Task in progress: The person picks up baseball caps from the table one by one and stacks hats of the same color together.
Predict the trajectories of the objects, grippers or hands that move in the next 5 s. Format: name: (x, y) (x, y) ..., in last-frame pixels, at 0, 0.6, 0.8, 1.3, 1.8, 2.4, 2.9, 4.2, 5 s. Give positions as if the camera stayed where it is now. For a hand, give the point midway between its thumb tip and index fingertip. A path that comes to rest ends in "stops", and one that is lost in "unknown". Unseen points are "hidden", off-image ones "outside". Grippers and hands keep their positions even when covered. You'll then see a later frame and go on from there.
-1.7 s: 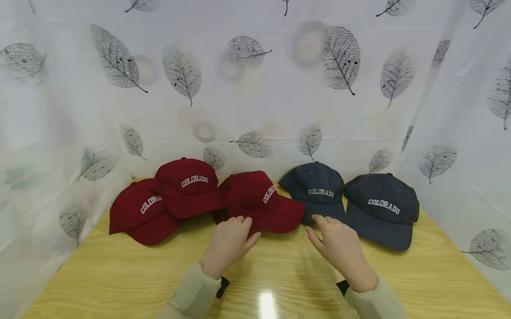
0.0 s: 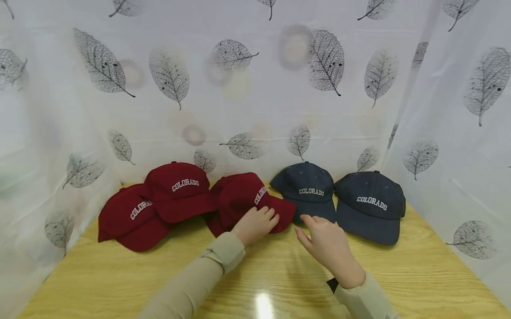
red Colorado baseball cap: (252, 202) (250, 199) (249, 195) (250, 195) (248, 211) (250, 234) (248, 248) (247, 252) (251, 252)
left hand: (273, 221) (268, 220) (267, 218) (259, 210) (244, 230) (237, 256) (227, 270) (218, 217) (220, 211)
right hand: (299, 224) (298, 224) (298, 225) (298, 225) (306, 227) (304, 226) (301, 228) (275, 215) (273, 205)

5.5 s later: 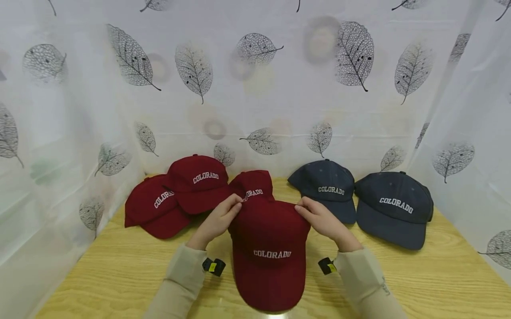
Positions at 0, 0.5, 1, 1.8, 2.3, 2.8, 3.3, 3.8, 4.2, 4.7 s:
red Colorado baseball cap: (270, 253) (261, 256) (257, 255) (256, 252) (258, 253) (260, 257) stops
red Colorado baseball cap: (200, 183) (200, 183) (200, 183) (200, 183) (200, 183) (200, 182) (199, 182) (202, 177) (214, 165) (242, 178)
left hand: (242, 207) (237, 211) (232, 216) (229, 213) (224, 205) (200, 199) (185, 204) (186, 194) (189, 187) (205, 198)
right hand: (295, 212) (292, 215) (286, 216) (283, 216) (282, 217) (281, 220) (279, 221) (277, 224) (280, 217) (296, 193)

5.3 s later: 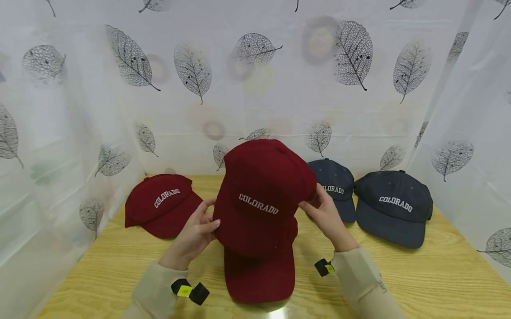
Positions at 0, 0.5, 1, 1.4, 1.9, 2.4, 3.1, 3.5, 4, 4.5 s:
red Colorado baseball cap: (260, 198) (258, 228) (258, 233) (258, 244) (258, 246) (261, 254) (261, 255) (260, 255) (261, 258) (264, 263)
left hand: (221, 211) (221, 207) (224, 212) (228, 225) (225, 232) (226, 236) (226, 224) (225, 223) (235, 211) (237, 215)
right hand: (299, 192) (292, 204) (293, 208) (291, 216) (290, 221) (293, 225) (293, 218) (295, 219) (288, 215) (287, 215)

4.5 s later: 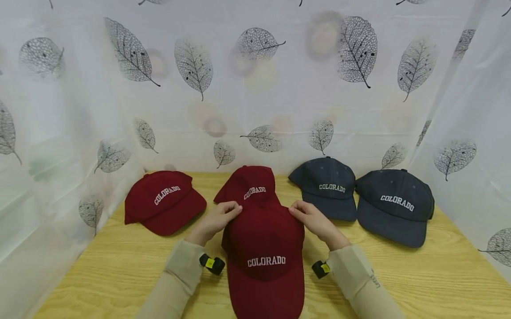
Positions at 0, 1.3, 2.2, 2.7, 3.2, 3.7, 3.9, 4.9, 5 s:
left hand: (239, 213) (243, 212) (255, 232) (255, 237) (255, 238) (256, 239) (256, 239) (239, 247) (239, 246)
right hand: (289, 213) (292, 210) (281, 232) (277, 237) (277, 238) (276, 238) (277, 238) (297, 246) (296, 246)

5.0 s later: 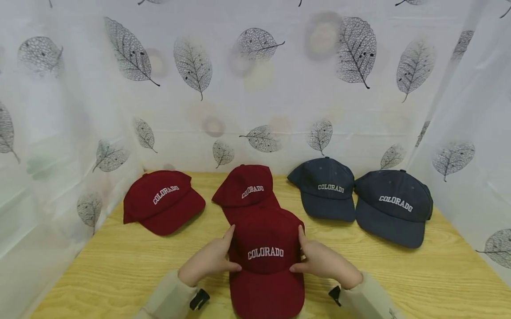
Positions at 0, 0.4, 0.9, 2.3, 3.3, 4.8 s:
red Colorado baseball cap: (266, 261) (266, 260) (265, 259) (264, 260) (251, 254) hidden
red Colorado baseball cap: (247, 191) (247, 191) (247, 191) (236, 171) (235, 187) (257, 234)
left hand: (237, 246) (234, 241) (223, 204) (215, 161) (192, 168) (220, 197)
right hand: (294, 246) (296, 246) (296, 246) (282, 253) (271, 236) (293, 196)

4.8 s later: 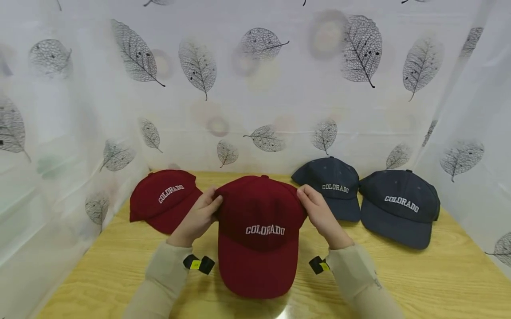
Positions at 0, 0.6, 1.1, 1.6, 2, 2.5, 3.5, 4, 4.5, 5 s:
red Colorado baseball cap: (260, 233) (255, 235) (254, 237) (257, 243) (257, 246) (256, 245) (260, 244) stops
left hand: (224, 196) (221, 206) (222, 213) (225, 216) (231, 207) (230, 203) (260, 228) (261, 234) (252, 234) (229, 263)
right hand: (296, 196) (286, 198) (284, 201) (285, 206) (279, 205) (281, 205) (269, 225) (269, 234) (278, 236) (292, 262)

